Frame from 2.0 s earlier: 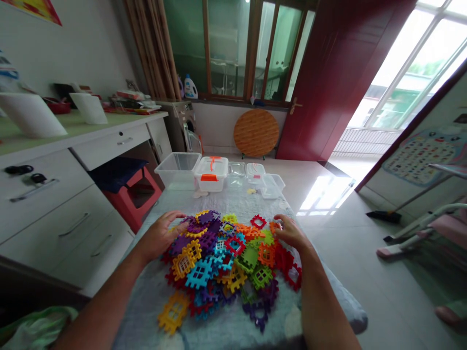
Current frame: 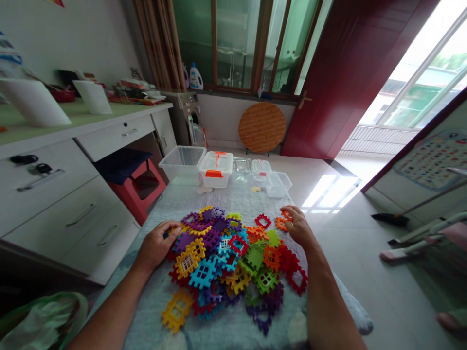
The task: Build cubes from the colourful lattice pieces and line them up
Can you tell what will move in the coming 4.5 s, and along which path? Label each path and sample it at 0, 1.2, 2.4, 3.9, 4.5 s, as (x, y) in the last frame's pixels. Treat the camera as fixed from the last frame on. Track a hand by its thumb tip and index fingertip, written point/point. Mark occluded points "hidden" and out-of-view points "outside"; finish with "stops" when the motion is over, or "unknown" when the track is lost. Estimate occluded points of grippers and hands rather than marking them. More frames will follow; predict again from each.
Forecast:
small orange lattice square: (282, 223) (282, 223) hidden (285, 210) (285, 210)
lime green lattice square: (273, 237) (273, 237) (273, 237) (278, 230) (280, 230)
right hand: (286, 222)/(279, 212) (284, 229)/(280, 213) (279, 221)/(272, 210) (277, 238)/(273, 224) (283, 235)/(279, 223)

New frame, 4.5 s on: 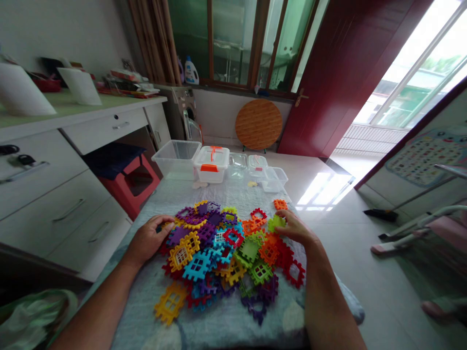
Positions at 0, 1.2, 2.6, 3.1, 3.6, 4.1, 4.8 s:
lime green lattice square: (276, 224) hidden (262, 199) (263, 203) stops

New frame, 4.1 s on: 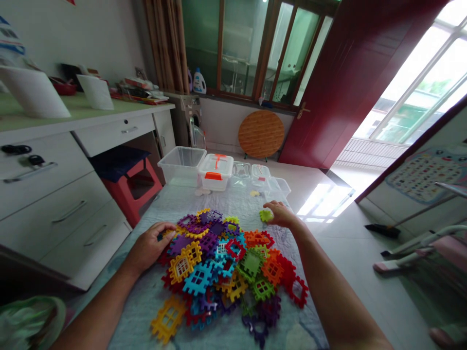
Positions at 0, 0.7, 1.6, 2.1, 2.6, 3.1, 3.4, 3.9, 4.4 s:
orange window lattice square: (273, 268) (273, 268) (273, 268) (273, 268) (273, 268) (273, 268) (273, 268) (272, 257) (269, 240)
right hand: (270, 222)/(263, 208) (269, 222)/(264, 212) (260, 239)/(255, 227) (270, 238)/(265, 237) (259, 234)/(256, 233) (267, 234)/(264, 235) (273, 258)/(274, 261) (275, 248)/(273, 248) (270, 249)/(267, 236)

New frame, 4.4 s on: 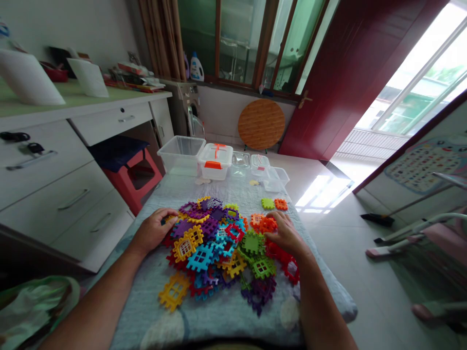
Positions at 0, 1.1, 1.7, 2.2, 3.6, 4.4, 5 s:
orange window lattice square: (268, 225) (265, 213) (257, 218) (289, 197) (282, 203) stops
right hand: (268, 233)/(266, 221) (263, 221)/(261, 211) (258, 226)/(256, 217) (287, 204)/(285, 194) (260, 250)/(254, 227) unknown

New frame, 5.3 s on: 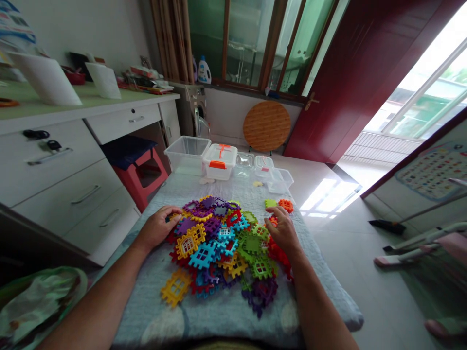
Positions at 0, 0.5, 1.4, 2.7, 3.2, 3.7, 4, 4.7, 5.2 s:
green lattice square: hidden hidden hidden (259, 232) (268, 228) (268, 228) (269, 228) (269, 211) (254, 202)
right hand: (266, 220)/(264, 214) (263, 228)/(259, 226) (268, 219)/(267, 212) (258, 239)/(258, 224) (265, 234)/(266, 221) (265, 235)/(264, 221) (266, 235)/(265, 221) (265, 218)/(264, 207) (255, 210)/(252, 197)

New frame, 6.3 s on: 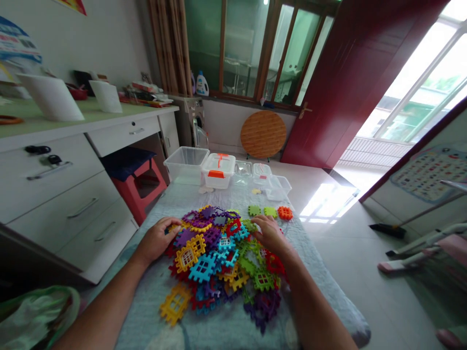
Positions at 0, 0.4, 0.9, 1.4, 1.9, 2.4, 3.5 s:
green toothed lattice piece: hidden hidden hidden (250, 268) (260, 244) (270, 225) (264, 234)
left hand: (181, 227)/(180, 226) (180, 227)/(181, 225) (180, 227)/(180, 225) (197, 214)/(197, 212) (228, 213)/(227, 212) (219, 222)/(219, 217) (239, 225)/(237, 224)
right hand: (255, 232)/(249, 225) (262, 228)/(257, 226) (267, 229)/(262, 227) (245, 285)/(248, 269) (260, 255)/(257, 256) (275, 219)/(273, 217) (263, 236)/(260, 226)

